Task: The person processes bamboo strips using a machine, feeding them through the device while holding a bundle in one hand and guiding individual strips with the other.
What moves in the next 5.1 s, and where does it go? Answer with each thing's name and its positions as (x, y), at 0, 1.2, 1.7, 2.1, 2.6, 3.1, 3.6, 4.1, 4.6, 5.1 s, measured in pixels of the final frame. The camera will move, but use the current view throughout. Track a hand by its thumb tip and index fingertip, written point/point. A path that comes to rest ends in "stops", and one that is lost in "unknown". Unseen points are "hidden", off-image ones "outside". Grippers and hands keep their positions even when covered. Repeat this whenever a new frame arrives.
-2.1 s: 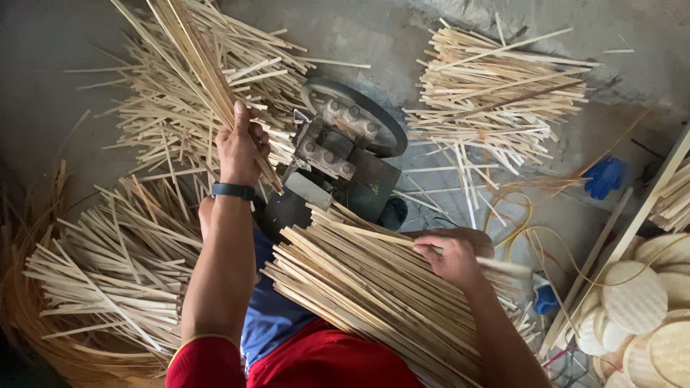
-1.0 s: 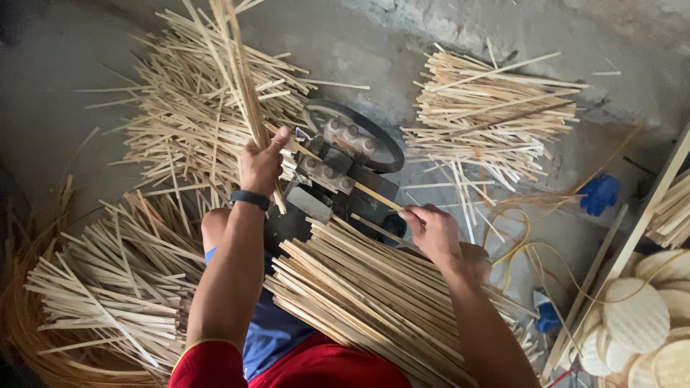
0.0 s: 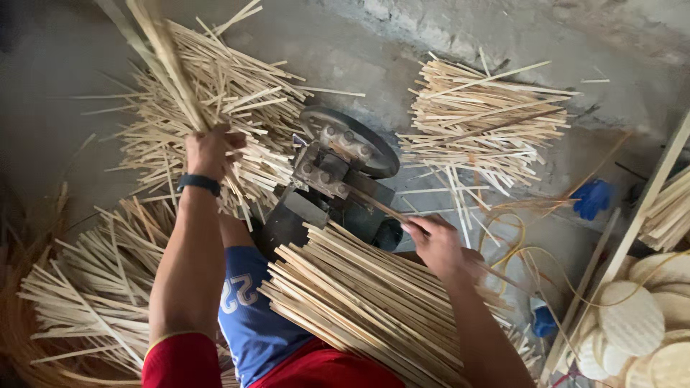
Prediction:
fanned bundle of thin bamboo strips: (181, 92) (127, 99) (144, 140) (188, 109) (242, 87) (160, 85) (195, 106) (242, 100) (175, 87) (246, 97)
single bamboo strip: hidden hidden (451, 261) (435, 233) (297, 140) hidden hidden hidden hidden hidden
single bamboo strip: hidden hidden hidden hidden hidden hidden (448, 238) (327, 172) (218, 112) hidden
single bamboo strip: hidden hidden hidden hidden hidden hidden hidden hidden (437, 244) (344, 177)
left hand: (225, 127)/(230, 129) (171, 125)/(194, 131) (189, 166)/(207, 168) (236, 146)/(240, 158) (278, 112)/(288, 126) (202, 100)/(223, 109) (238, 132)/(245, 143) (280, 129)/(280, 140) (215, 99)/(231, 110) (287, 127)/(289, 140)
right hand: (404, 224)/(406, 216) (412, 259)/(409, 252) (441, 263)/(438, 258) (434, 232)/(435, 226) (405, 254)/(407, 250) (415, 266)/(414, 250) (439, 237)/(441, 231) (406, 237)/(409, 224) (441, 249)/(438, 241) (415, 226)/(420, 213)

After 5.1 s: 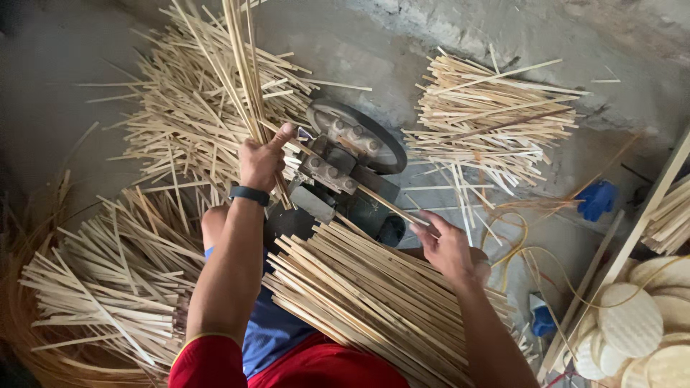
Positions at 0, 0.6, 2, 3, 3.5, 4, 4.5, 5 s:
fanned bundle of thin bamboo strips: (248, 95) (187, 86) (203, 87) (236, 96) (246, 91) (202, 85) (264, 91) (201, 83)
single bamboo strip: hidden hidden hidden (398, 217) (290, 139) hidden hidden hidden
single bamboo strip: hidden hidden hidden hidden hidden (448, 243) (346, 177) hidden
left hand: (290, 126)/(290, 139) (217, 97)/(236, 111) (236, 104)/(246, 113) (272, 130)/(271, 132) (274, 115)/(282, 128) (231, 101)/(245, 118) (292, 123)/(295, 132) (232, 90)/(244, 102)
right hand: (415, 227)/(421, 214) (442, 252)/(439, 250) (410, 261)/(411, 254) (426, 237)/(432, 242) (400, 261)/(404, 254) (453, 249)/(454, 240) (407, 251)/(412, 239) (416, 261)/(416, 253)

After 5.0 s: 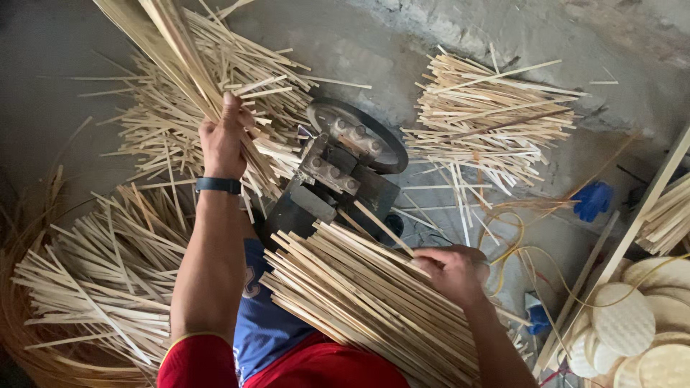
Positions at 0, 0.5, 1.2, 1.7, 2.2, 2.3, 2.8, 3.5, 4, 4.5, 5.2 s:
fanned bundle of thin bamboo strips: (197, 84) (234, 95) (247, 87) (243, 92) (238, 86) (218, 81) (248, 93) (202, 87) (222, 97) (229, 97) (247, 96)
single bamboo strip: (440, 269) (391, 211) hidden hidden hidden hidden hidden hidden hidden hidden hidden
single bamboo strip: hidden hidden (447, 253) (367, 190) (239, 100) hidden hidden hidden hidden hidden hidden
single bamboo strip: hidden hidden hidden hidden (436, 249) (450, 246) (370, 192) hidden hidden hidden hidden
single bamboo strip: hidden hidden hidden hidden hidden hidden hidden (433, 235) (470, 214) hidden hidden
left hand: (228, 91)/(241, 103) (263, 122)/(266, 132) (271, 115)/(275, 123) (281, 120)/(275, 121) (266, 106)/(271, 114) (248, 100)/(253, 109) (287, 125)/(280, 123) (234, 101)/(241, 115) (257, 117)/(260, 128) (259, 122)/(263, 125) (283, 128)/(277, 136)
right hand: (415, 261)/(415, 252) (415, 228)/(409, 220) (446, 255)/(444, 252) (415, 224)/(417, 218) (429, 249)/(429, 245) (443, 248)/(442, 240) (406, 220)/(410, 212) (443, 244)/(447, 236) (451, 222)/(462, 211) (419, 256)/(419, 247) (428, 227)/(429, 221)

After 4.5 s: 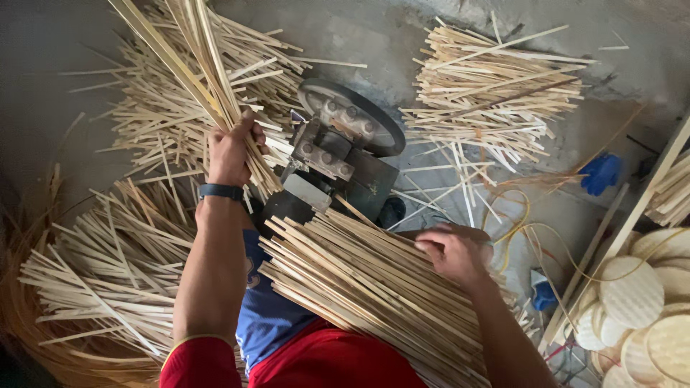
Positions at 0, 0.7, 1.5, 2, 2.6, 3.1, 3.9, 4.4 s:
fanned bundle of thin bamboo strips: (216, 88) (235, 87) (218, 74) (189, 75) (241, 79) (170, 70) (222, 75) (155, 80)
single bamboo strip: hidden (394, 196) (226, 94) hidden hidden hidden hidden hidden
single bamboo strip: hidden hidden hidden (460, 246) (295, 143) hidden hidden hidden
single bamboo strip: hidden hidden hidden hidden hidden (439, 247) (265, 119) hidden
left hand: (248, 113)/(253, 117) (274, 120)/(269, 128) (249, 96)/(255, 100) (224, 95)/(237, 102) (273, 113)/(276, 117) (208, 86)/(216, 94) (263, 108)/(268, 112) (209, 100)/(202, 102)
right hand: (418, 246)/(419, 237) (427, 216)/(427, 210) (400, 259)/(398, 250) (424, 230)/(432, 236) (385, 233)/(392, 226) (427, 238)/(424, 239) (396, 240)/(401, 228) (393, 248)/(394, 240)

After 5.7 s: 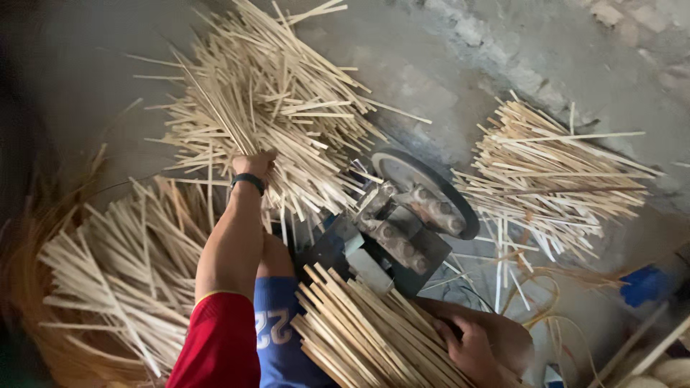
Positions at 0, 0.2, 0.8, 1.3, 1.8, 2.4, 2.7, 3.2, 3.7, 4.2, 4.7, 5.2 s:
fanned bundle of thin bamboo strips: (232, 124) (224, 130) (312, 175) (291, 206) (332, 212) (192, 189) (232, 184) (311, 222) (228, 206) (333, 248) (419, 249) (414, 228)
single bamboo strip: hidden hidden hidden (392, 176) (384, 201) (349, 236) (357, 249) (387, 282) (422, 278) outside outside (533, 380)
left hand: (274, 152)/(267, 156) (261, 150)/(258, 153) (329, 277)/(329, 261) (323, 289)/(325, 259) (361, 305)/(354, 285) (277, 216)/(268, 186) (288, 220)/(281, 184) (371, 296)/(365, 282) (306, 261)/(310, 251) (351, 363)/(352, 337) (413, 356)/(411, 344) (410, 323)/(398, 312)
right hand: (439, 324)/(440, 316) (442, 321)/(441, 313) (331, 303)/(335, 278) (399, 341)/(381, 331) (360, 354)/(359, 357) (394, 384)/(391, 379) (415, 382)/(413, 374) (406, 354)/(399, 338) (428, 355)/(425, 345) outside/(526, 383) (460, 369)/(463, 365) (506, 361)/(502, 349)

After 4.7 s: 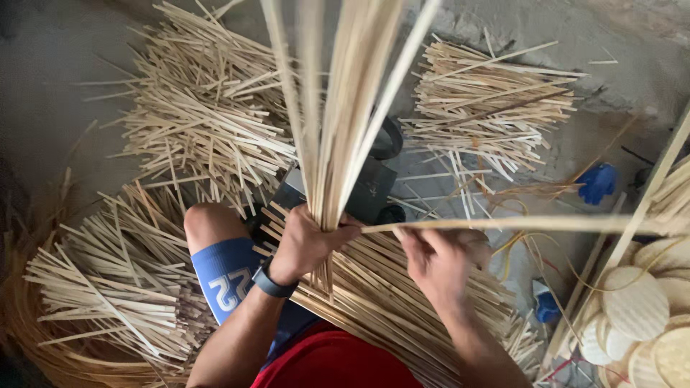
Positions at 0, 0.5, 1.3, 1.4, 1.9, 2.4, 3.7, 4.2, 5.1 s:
fanned bundle of thin bamboo strips: (334, 140) (314, 112) (251, 82) (241, 79) (178, 89) (226, 87) (207, 90) (262, 99) (238, 95)
single bamboo strip: (523, 223) (468, 229) (249, 104) (254, 107) hidden hidden hidden hidden hidden
single bamboo strip: hidden hidden hidden hidden (458, 239) (463, 220) hidden hidden hidden
single bamboo strip: hidden hidden hidden hidden hidden hidden (467, 243) (372, 177) hidden
left hand: (356, 231)/(353, 224) (337, 196)/(327, 192) (284, 110)/(289, 117) (276, 99)/(282, 109) (213, 88)/(219, 107) (263, 103)/(262, 106) (240, 89)/(250, 107) (303, 117)/(295, 119) (280, 108)/(270, 115)
right hand: (402, 235)/(406, 233) (443, 222)/(439, 215) (414, 233)/(416, 226) (416, 241)/(416, 238) (442, 236)/(439, 235) (467, 224)/(468, 216) (469, 245)/(463, 241) (428, 212)/(436, 196) (434, 211)/(431, 203)

